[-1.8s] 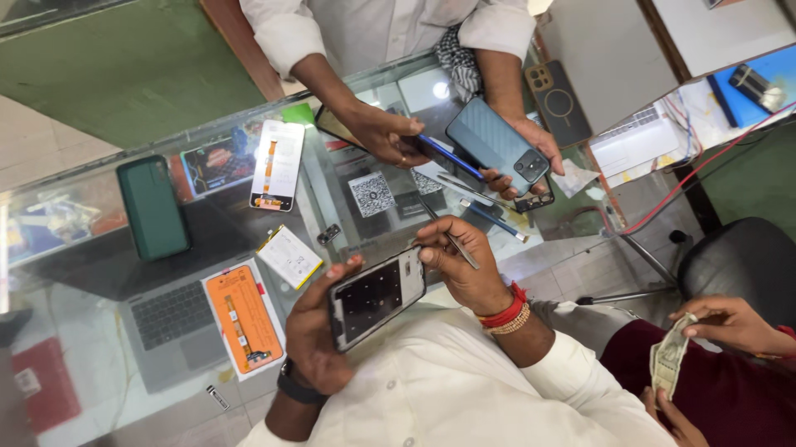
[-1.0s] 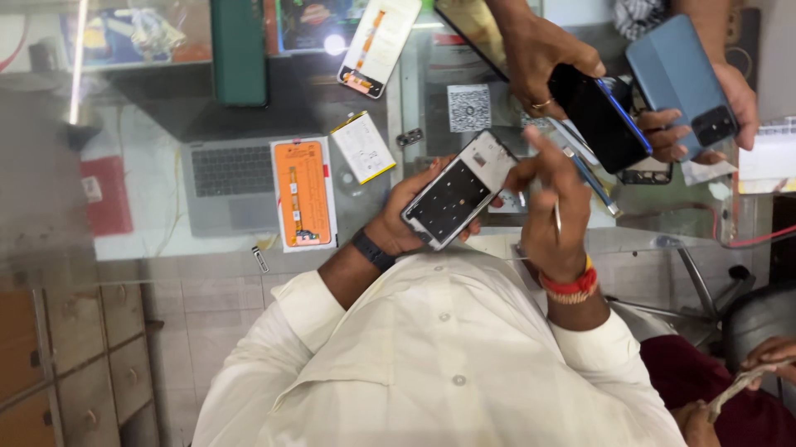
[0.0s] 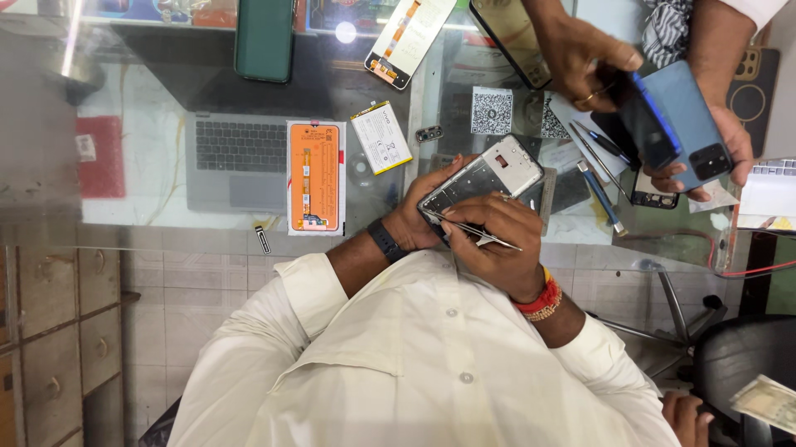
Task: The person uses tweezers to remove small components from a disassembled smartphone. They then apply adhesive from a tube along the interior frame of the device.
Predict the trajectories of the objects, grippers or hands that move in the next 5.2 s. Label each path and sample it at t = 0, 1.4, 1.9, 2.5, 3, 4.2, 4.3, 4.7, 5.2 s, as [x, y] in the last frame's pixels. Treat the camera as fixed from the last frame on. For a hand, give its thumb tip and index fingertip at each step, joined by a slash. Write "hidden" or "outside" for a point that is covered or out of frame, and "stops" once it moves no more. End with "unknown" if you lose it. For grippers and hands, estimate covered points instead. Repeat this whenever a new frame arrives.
metal tweezers: [474, 231] [510, 229] [492, 248] [480, 243] [489, 217] [551, 177] [549, 178] [543, 181] [556, 183]
right hand: [447, 223]/[454, 215] [475, 208]/[479, 207] [468, 214]/[473, 210] [464, 207]/[471, 203] [468, 199]/[473, 194] [512, 166]/[520, 163] [511, 167]/[519, 166] [517, 154]/[528, 153] [532, 154]/[544, 156]

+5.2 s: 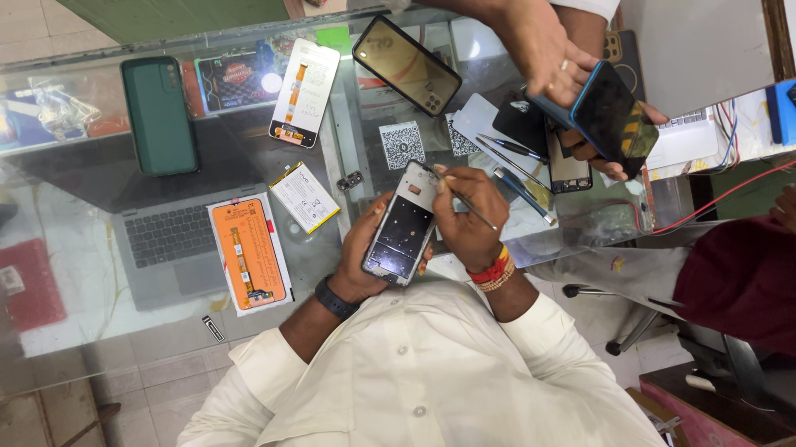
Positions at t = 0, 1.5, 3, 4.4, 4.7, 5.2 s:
metal tweezers: [466, 202] [482, 212] [482, 221] [418, 295] [417, 256] [417, 191]
left hand: [378, 203]/[412, 195] [370, 201]/[410, 190] [376, 206]/[415, 196] [378, 205]/[405, 190] [373, 203]/[403, 193] [362, 202]/[388, 180]
right hand: [438, 182]/[448, 181] [453, 195]/[465, 197] [451, 196]/[462, 196] [390, 258]/[393, 260] [391, 234]/[396, 238] [400, 230]/[390, 203]

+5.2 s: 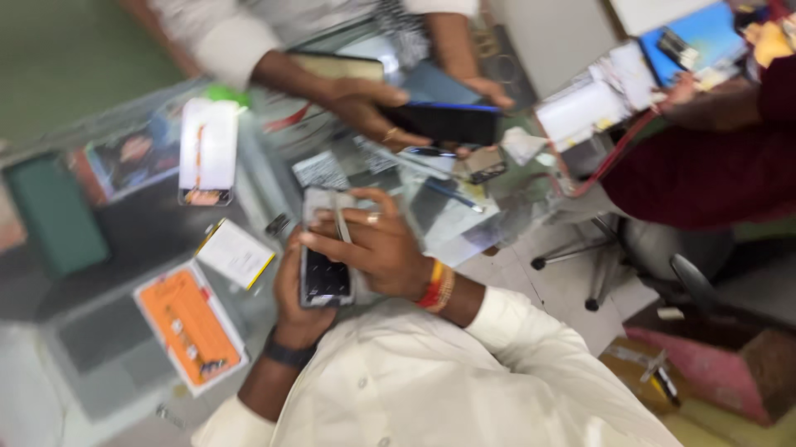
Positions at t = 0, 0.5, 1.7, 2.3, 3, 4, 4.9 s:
disassembled smartphone frame: [327, 247] [269, 221] hidden [258, 294] [341, 244] [169, 323] [273, 271]
metal tweezers: [341, 220] [318, 284] [389, 328] [373, 388] [352, 321] hidden [432, 213]
left hand: [294, 244]/[316, 215] [243, 232]/[252, 196] unknown
right hand: [336, 261]/[317, 240] [322, 337]/[305, 316] [373, 360]/[377, 355] [345, 408]/[350, 395] [349, 358]/[324, 290] [473, 224]/[452, 211] [279, 424]/[253, 310]

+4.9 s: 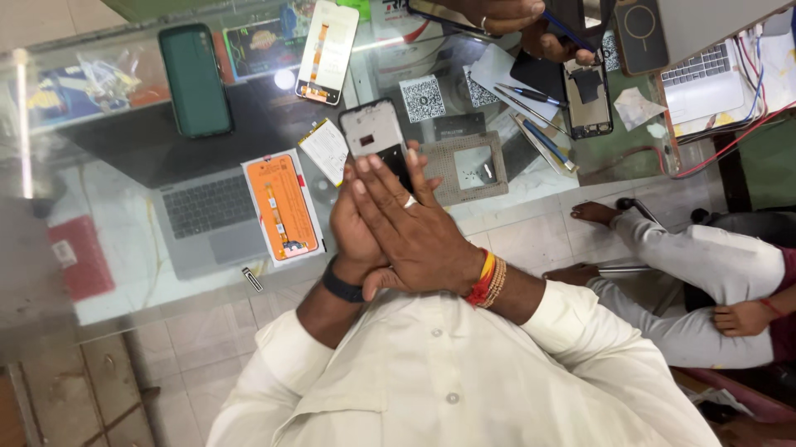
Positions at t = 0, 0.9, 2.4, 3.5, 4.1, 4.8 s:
disassembled smartphone frame: [379, 155] [272, 199] [304, 216] [227, 212] [245, 236] [309, 207]
left hand: [341, 170]/[379, 136] [245, 219]/[282, 158] [268, 222]/[325, 195] [196, 235]/[247, 176] [193, 257]/[250, 194] [288, 197]/[323, 176]
right hand: [360, 293]/[358, 184] [475, 204]/[477, 197] [543, 160]/[562, 126] [495, 250]/[505, 251] [399, 181]/[394, 160] [475, 254]/[480, 251]

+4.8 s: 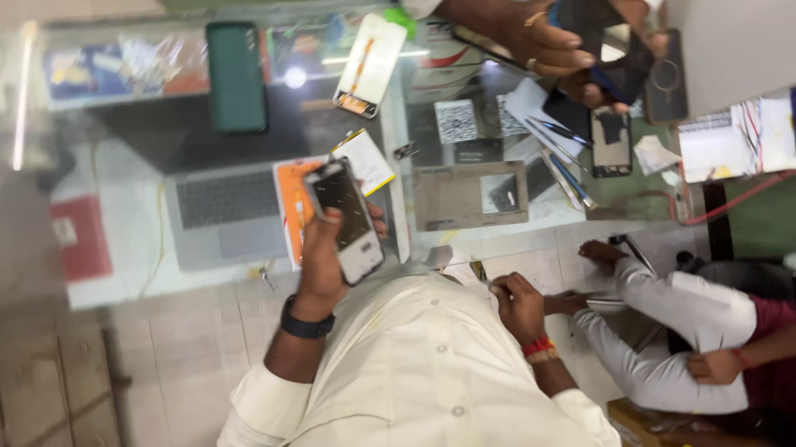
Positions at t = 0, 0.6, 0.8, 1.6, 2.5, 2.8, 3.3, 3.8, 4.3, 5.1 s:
disassembled smartphone frame: [343, 221] [440, 185] stops
yellow adhesive tube: hidden [530, 298] [523, 272] [485, 201] [484, 239] [471, 233] [488, 250] [498, 239] [500, 198] [524, 220]
small white tube cap: hidden [528, 252] [500, 225] [481, 150] [470, 224] [465, 212] [476, 238] [491, 230] [503, 157] [533, 187]
left hand: [326, 210]/[358, 191] [447, 169]/[442, 165] [441, 173]/[423, 138] [467, 210]/[482, 221] [461, 248]/[461, 255] [455, 246]/[455, 246] [478, 244]/[479, 241] [482, 225]/[481, 223] [474, 208]/[474, 215] [511, 235]/[513, 236]
right hand: [486, 280]/[492, 277] [541, 321]/[538, 311] [546, 300]/[548, 286] [497, 238]/[502, 233] [481, 249]/[483, 242] [487, 255]/[493, 253] [507, 262]/[511, 260] [528, 248]/[533, 237] [518, 246]/[520, 237] [529, 236]/[551, 228]

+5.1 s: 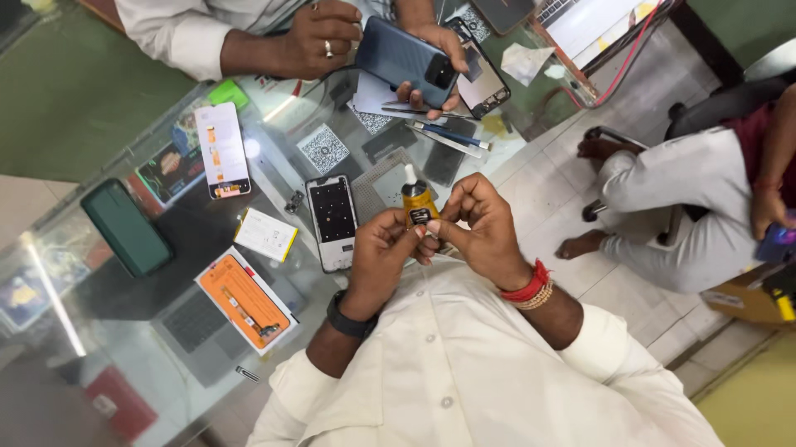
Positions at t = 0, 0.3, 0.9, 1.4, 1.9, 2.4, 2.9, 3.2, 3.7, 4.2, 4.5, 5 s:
yellow adhesive tube: [420, 209] [391, 213] [409, 212] [397, 207] [384, 237] [406, 243] [376, 269] [373, 270] [369, 271] [377, 253] [376, 239] [399, 210]
small white tube cap: [409, 174] [366, 189] [383, 190] [360, 190] [365, 219] [372, 250] [340, 288] [333, 296] [329, 298] [275, 286] [263, 273] hidden
left hand: [418, 228]/[424, 226] [400, 230]/[397, 230] [408, 233]/[410, 228] [389, 212]/[391, 211] [376, 212]/[371, 210] [371, 262]/[368, 244] [351, 288]/[339, 288] [348, 303]/[330, 287] [339, 303]/[331, 287] [281, 284]/[279, 289] [267, 270]/[260, 269] [352, 230]/[309, 213]
right hand: [430, 222]/[446, 203] [416, 240]/[421, 225] [432, 230]/[437, 225] [426, 227]/[419, 202] [405, 245]/[390, 235] [419, 246]/[409, 242] [396, 260]/[386, 259] [393, 261]/[383, 261] [390, 262]/[380, 261] [388, 253]/[377, 248] [384, 240]/[374, 236] [407, 213]/[397, 210]

